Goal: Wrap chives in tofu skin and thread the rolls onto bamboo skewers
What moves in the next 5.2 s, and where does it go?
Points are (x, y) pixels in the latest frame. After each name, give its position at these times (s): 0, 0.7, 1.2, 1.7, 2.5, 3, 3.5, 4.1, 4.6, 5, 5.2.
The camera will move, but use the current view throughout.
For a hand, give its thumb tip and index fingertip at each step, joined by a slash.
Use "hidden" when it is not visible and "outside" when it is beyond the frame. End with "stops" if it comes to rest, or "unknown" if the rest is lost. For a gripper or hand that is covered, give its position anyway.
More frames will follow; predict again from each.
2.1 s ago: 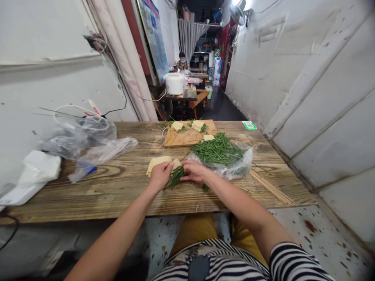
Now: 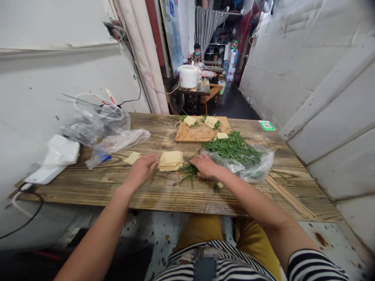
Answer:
small bunch of chives: (189, 170) (184, 166) (233, 136) hidden hidden hidden hidden hidden hidden hidden hidden
tofu skin sheet: hidden hidden (174, 157) (173, 157) (188, 184) (191, 187) stops
small bunch of chives: hidden hidden hidden hidden (243, 139) (228, 136) (232, 140) (236, 140) (238, 139) (242, 135) (241, 136)
left hand: (159, 161)/(161, 158) (170, 163)/(173, 160) (172, 162)/(172, 162) (168, 154)/(168, 157) (185, 193)/(189, 190) (213, 158)/(214, 142) (223, 147)/(222, 135) (221, 150)/(222, 139) (237, 142)/(239, 138) (239, 136)/(236, 142) (241, 134)/(239, 141)
right hand: (198, 174)/(190, 165) (190, 164)/(190, 167) (231, 136)/(237, 141) (236, 156)/(238, 155) (246, 139)/(244, 143) (234, 138)/(232, 142) (244, 143)/(241, 145) (245, 144)/(242, 145) (241, 138)/(239, 137) (246, 138)/(248, 144) (242, 138)/(243, 145)

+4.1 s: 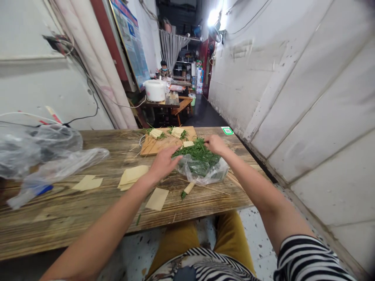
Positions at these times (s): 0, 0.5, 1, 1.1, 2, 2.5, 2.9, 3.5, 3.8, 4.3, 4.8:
small bunch of chives: (196, 145) (196, 144) (197, 141) (197, 141) (193, 151) (188, 150) (178, 157) (164, 171) (157, 184) (158, 197) (157, 199)
left hand: (182, 156)/(183, 146) (194, 147)/(196, 143) (194, 141)/(194, 147) (195, 139)/(196, 146) (193, 157)/(191, 160) (187, 154)/(183, 160) (179, 151)/(179, 156) (172, 167)/(166, 172) (161, 185)/(155, 187) (154, 198)/(157, 197) (154, 200)/(156, 204)
right hand: (206, 148)/(204, 149) (198, 143)/(198, 142) (201, 142)/(203, 147) (197, 143)/(199, 149) (196, 154)/(197, 158) (196, 152)/(197, 159) (181, 161)/(179, 165) (168, 177)/(160, 166) (162, 184)/(161, 181) (160, 200)/(158, 200) (160, 201)/(163, 201)

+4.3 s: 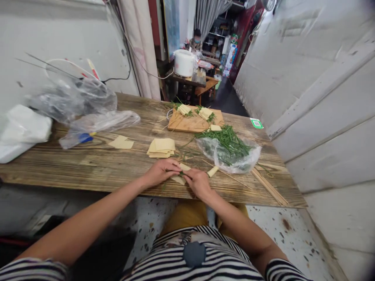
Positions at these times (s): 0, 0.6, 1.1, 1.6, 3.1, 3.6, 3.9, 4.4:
left hand: (181, 173)/(182, 172) (179, 175)/(179, 179) (176, 180)/(180, 176) (178, 175)/(178, 177) (175, 175)/(179, 177) (175, 177)/(178, 178) (176, 176)/(179, 176) (176, 173)/(177, 174)

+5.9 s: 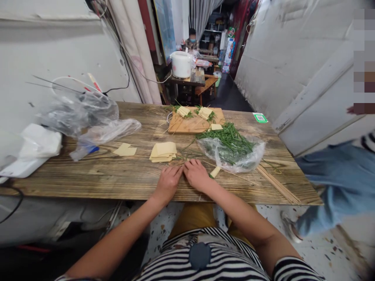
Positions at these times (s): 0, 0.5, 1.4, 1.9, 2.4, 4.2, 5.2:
tofu skin sheet: (183, 165) (188, 169) (191, 165) (191, 165) (191, 165) (212, 170) (212, 170)
tofu skin chive roll: (215, 171) (215, 171) (205, 180) (204, 179) (197, 174) (216, 173) (216, 173)
bamboo skewer: (235, 175) (229, 173) (216, 181) (214, 180) (209, 176) (234, 178) (234, 178)
left hand: (180, 174)/(183, 169) (186, 171)/(189, 171) (188, 168)/(193, 165) (188, 169)/(194, 165) (187, 168)/(194, 166) (163, 158)/(166, 152) (248, 127)/(246, 130)
right hand: (183, 171)/(184, 170) (236, 175)/(233, 171) (224, 185)/(221, 190) (223, 186)/(220, 192) (216, 180)/(214, 187) (231, 121)/(235, 124) (238, 120)/(245, 127)

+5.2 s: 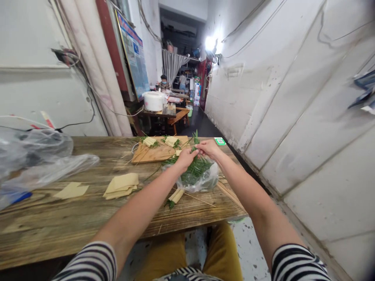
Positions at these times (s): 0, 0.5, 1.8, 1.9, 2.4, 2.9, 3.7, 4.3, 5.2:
small bunch of chives: (195, 143) (194, 155) (193, 153) (188, 161) (185, 156) (178, 156) (162, 173) (103, 168) (45, 205)
left hand: (200, 150)/(201, 153) (194, 164)/(191, 164) (194, 153)/(190, 160) (195, 158)/(188, 163) (184, 156)/(181, 160) unknown
right hand: (192, 145)/(198, 150) (197, 163)/(195, 159) (194, 156)/(192, 148) (192, 160)/(186, 153) (190, 155)/(190, 160) (176, 163)/(176, 160) (173, 170)/(172, 172) (120, 181)/(120, 173) (125, 179)/(125, 184)

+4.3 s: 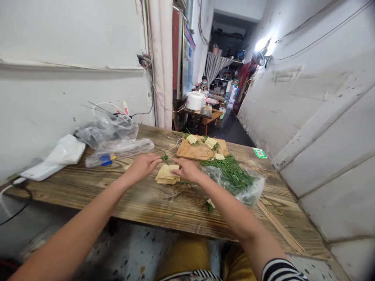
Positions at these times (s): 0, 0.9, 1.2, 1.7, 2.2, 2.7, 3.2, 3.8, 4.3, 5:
small bunch of chives: (165, 158) (127, 177) (124, 180) (168, 191) (182, 197) (180, 198) (179, 198) (179, 200) hidden hidden
tofu skin sheet: (169, 170) (165, 171) (193, 154) (179, 199) (182, 194) (180, 195) (181, 194) (179, 194) (178, 196) (176, 198)
left hand: (164, 163)/(163, 163) (130, 181)/(132, 184) (128, 184)/(131, 186) (164, 193)/(165, 196) (181, 198)/(186, 197) (175, 201)/(180, 202) (172, 213)/(179, 205) (175, 201)/(178, 202) (171, 201)/(174, 199) (173, 207)/(175, 206)
right hand: (171, 172)/(171, 164) (171, 170)/(170, 174) (194, 151)/(190, 155) (188, 206)/(183, 202) (185, 199)/(181, 199) (180, 206)/(180, 205) (180, 211)/(181, 212) (181, 204)/(182, 207) (179, 203)/(183, 207) (180, 201)/(180, 200)

